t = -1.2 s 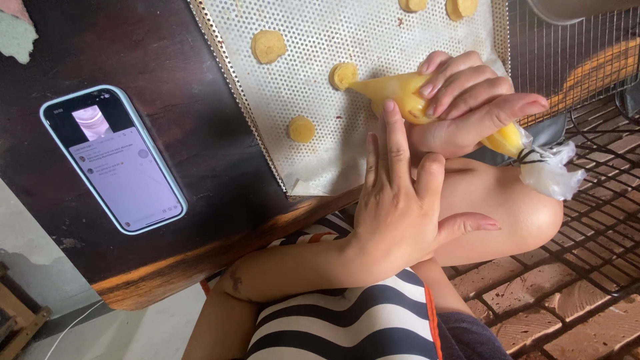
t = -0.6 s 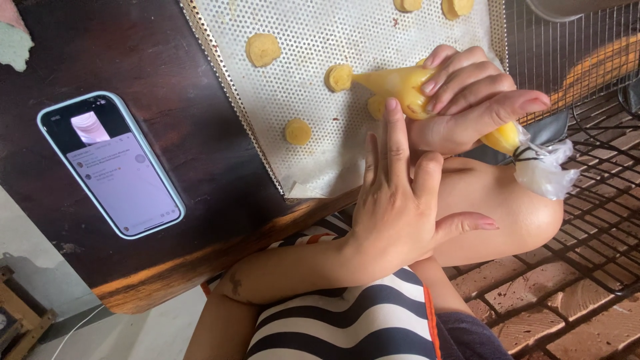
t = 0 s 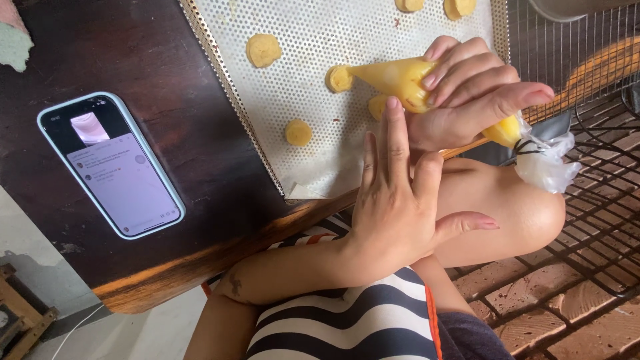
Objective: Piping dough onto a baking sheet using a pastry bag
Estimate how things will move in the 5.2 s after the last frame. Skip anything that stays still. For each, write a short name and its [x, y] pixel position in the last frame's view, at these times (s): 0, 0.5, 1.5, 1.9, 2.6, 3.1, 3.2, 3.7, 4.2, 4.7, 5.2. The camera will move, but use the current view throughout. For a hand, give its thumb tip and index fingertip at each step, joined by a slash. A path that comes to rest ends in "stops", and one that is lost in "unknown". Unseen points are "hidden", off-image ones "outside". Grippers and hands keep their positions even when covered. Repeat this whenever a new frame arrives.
pastry bag of yellow dough: [440, 96] [454, 102] [449, 104] [454, 105] [492, 143] [486, 278] [480, 298] [417, 276] [398, 280] [488, 247] [516, 230]
left hand: [498, 227]/[430, 155] [500, 235]/[429, 168] [499, 231]/[429, 162] [499, 235]/[431, 163] [494, 232]/[453, 128] [446, 229]/[453, 261] [489, 302]/[481, 275] [529, 346]/[448, 321] [492, 236]/[435, 234] [483, 224]/[460, 228] [499, 230]/[491, 217]
right hand: [543, 101]/[454, 107] [565, 108]/[474, 106] [555, 105]/[467, 112] [569, 106]/[481, 113] [553, 134]/[512, 116] [453, 234]/[407, 188] [425, 247]/[384, 201] [402, 245]/[389, 224] [366, 276]/[342, 273] [429, 228]/[450, 207] [506, 212]/[479, 171]

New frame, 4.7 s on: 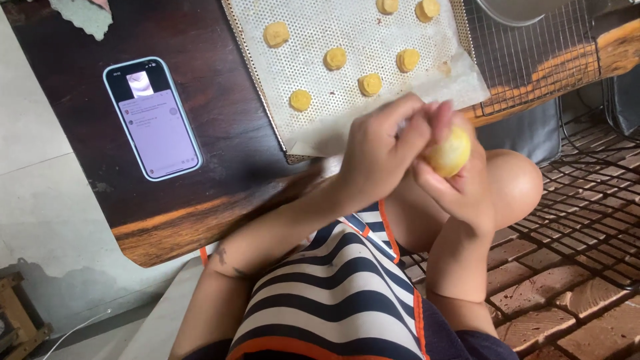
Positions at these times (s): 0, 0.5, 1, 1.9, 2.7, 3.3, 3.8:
pastry bag of yellow dough: [445, 150] [458, 123] [415, 72] [406, 54] [406, 58] [392, 75] [386, 74]
left hand: [430, 111]/[420, 130] [443, 118]/[439, 116] [445, 198]/[448, 167] [423, 178]/[435, 162] [422, 178]/[436, 163] [426, 185]/[440, 167] [428, 187]/[440, 168]
right hand: [404, 159]/[416, 133] [448, 110]/[430, 95] [445, 53]/[430, 60] [453, 26]/[420, 48] [452, 29]/[419, 55] [433, 58]/[402, 69] [420, 58]/[394, 71]

